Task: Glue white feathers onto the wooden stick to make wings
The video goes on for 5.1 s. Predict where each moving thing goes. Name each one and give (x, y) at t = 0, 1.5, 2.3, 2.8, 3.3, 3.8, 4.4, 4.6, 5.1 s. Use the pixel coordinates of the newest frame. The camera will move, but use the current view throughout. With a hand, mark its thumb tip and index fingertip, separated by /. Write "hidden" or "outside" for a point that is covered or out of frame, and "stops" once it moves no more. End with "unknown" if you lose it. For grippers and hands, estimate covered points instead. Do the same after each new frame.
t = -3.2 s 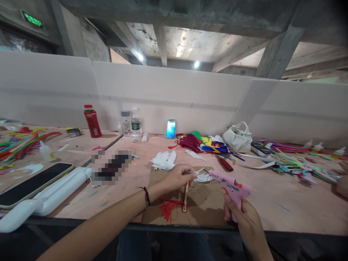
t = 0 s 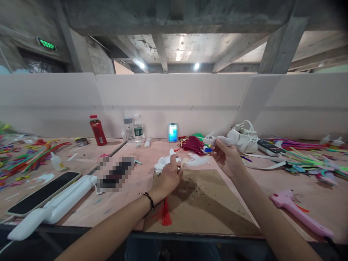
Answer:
wooden stick with red tassel and feathers: (173, 178) (173, 175) (172, 174) (170, 174) (176, 179) (176, 181) (177, 181) (178, 181) (183, 180)
white feather: (220, 141) (202, 154) (196, 154) (194, 150) (199, 155) (205, 161) (207, 159) (208, 158) (209, 152)
left hand: (184, 168)/(179, 160) (183, 157)/(182, 161) (180, 157)/(179, 162) (175, 155)/(175, 159) (186, 160)/(184, 164) (186, 163)/(185, 165) (186, 163)/(184, 166) (186, 163)/(184, 165) (189, 162)/(189, 164)
right hand: (215, 140)/(216, 141) (196, 152)/(202, 154) (198, 153)/(202, 149) (203, 150)/(208, 147) unknown

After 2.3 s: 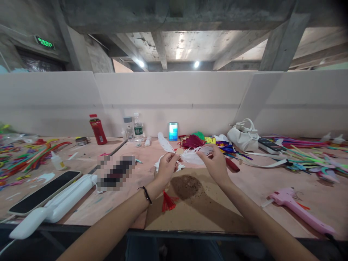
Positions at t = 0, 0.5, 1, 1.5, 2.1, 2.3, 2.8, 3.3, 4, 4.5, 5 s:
wooden stick with red tassel and feathers: (173, 173) (171, 172) (177, 177) (177, 180) (178, 180) (179, 179) (184, 178) (186, 181) (188, 181) (186, 183) (183, 185)
white feather: (197, 152) (195, 148) (200, 153) (206, 159) (208, 157) (209, 156) (210, 150) (211, 149) (210, 149) (208, 149) (208, 150)
left hand: (180, 155)/(180, 160) (175, 153)/(175, 158) (187, 158)/(185, 163) (186, 161)/(185, 163) (187, 161)/(185, 164) (186, 161)/(185, 163) (190, 160)/(190, 162) (189, 159)/(190, 163) (190, 161)/(190, 166) stops

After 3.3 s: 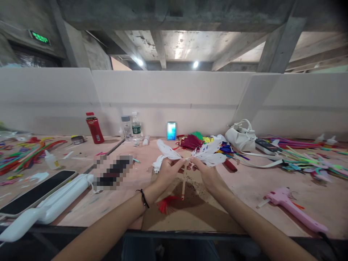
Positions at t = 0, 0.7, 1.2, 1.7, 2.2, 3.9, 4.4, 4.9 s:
wooden stick with red tassel and feathers: (184, 181) (186, 181) (184, 183) (181, 185) (181, 183) (180, 174) (182, 177) (181, 181)
white feather: (209, 149) (209, 149) (207, 149) (206, 150) (202, 147) (198, 143) hidden hidden
left hand: (187, 159)/(188, 163) (189, 161)/(188, 166) (187, 160)/(187, 165) (188, 160)/(186, 166) (185, 158)/(183, 162) (182, 154)/(183, 160) (186, 157)/(185, 163) (186, 159)/(184, 165)
right hand: (192, 157)/(194, 165) (191, 160)/(190, 166) (189, 158)/(190, 166) (189, 159)/(191, 164) (188, 157)/(190, 158) (206, 146)/(206, 145) unknown

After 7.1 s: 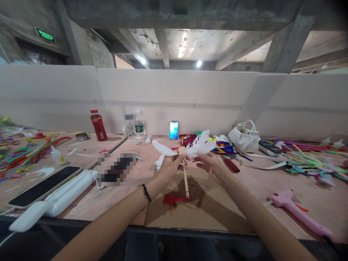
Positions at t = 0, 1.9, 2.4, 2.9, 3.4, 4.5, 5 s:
white feather: (200, 141) (200, 148) (201, 148) (201, 147) (198, 139) (205, 143) (202, 143)

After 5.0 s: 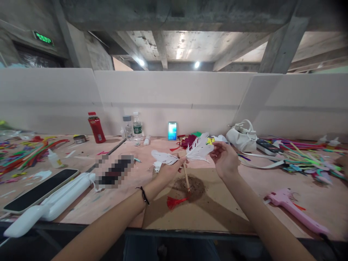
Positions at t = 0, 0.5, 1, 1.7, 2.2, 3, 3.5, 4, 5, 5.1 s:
wooden stick with red tassel and feathers: (186, 175) (182, 179) (188, 177) (187, 200) (186, 199) (185, 200) (185, 197) (185, 190) (183, 171) (184, 173)
white feather: (200, 144) (193, 148) (186, 144) (208, 181) (207, 181) (207, 182) (206, 179) (208, 175) (198, 163) (198, 165)
white feather: hidden hidden hidden (195, 156) (201, 157) (202, 158) (202, 159) (199, 150) stops
left hand: (185, 157)/(186, 165) (184, 155)/(183, 163) (185, 158)/(183, 162) (194, 183)/(189, 175) (193, 182)/(190, 175) (193, 183)/(191, 176) (192, 182)/(192, 177) (192, 178)/(190, 180) (189, 173)/(185, 165) (190, 178)/(180, 160)
right hand: (220, 142)/(216, 144) (201, 149)/(205, 147) (210, 146)/(213, 146) (201, 162)/(202, 158) (206, 164)/(208, 160) (208, 166)/(211, 162) (208, 166)/(210, 163) (210, 162)/(207, 163) (193, 159)/(196, 160) (193, 158)/(195, 158)

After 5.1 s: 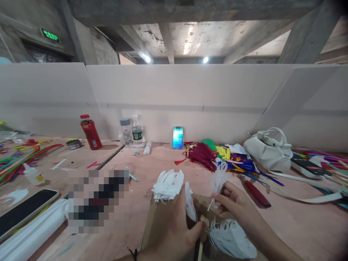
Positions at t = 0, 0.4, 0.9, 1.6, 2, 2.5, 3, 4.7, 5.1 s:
wooden stick with red tassel and feathers: (201, 246) outside outside outside outside outside outside outside outside
white feather: (228, 231) (230, 233) (230, 233) (230, 233) (230, 233) (230, 233) (230, 233) (230, 233) (235, 236)
white feather: (219, 180) (215, 188) (215, 192) (215, 191) (214, 195) (214, 192) (209, 191) (200, 176) (240, 174)
left hand: (204, 222)/(189, 186) (202, 218)/(207, 224) (195, 213)/(197, 218) (200, 215)/(200, 224) (197, 218)/(200, 224) (198, 218)/(200, 228) (194, 215)/(196, 221) (190, 199)/(192, 210) (214, 240)/(202, 237)
right hand: (211, 193)/(211, 188) (206, 201)/(209, 201) (216, 188)/(222, 188) (197, 209)/(212, 229) (218, 184)/(229, 199) (200, 207)/(214, 232) (228, 176)/(237, 192) unknown

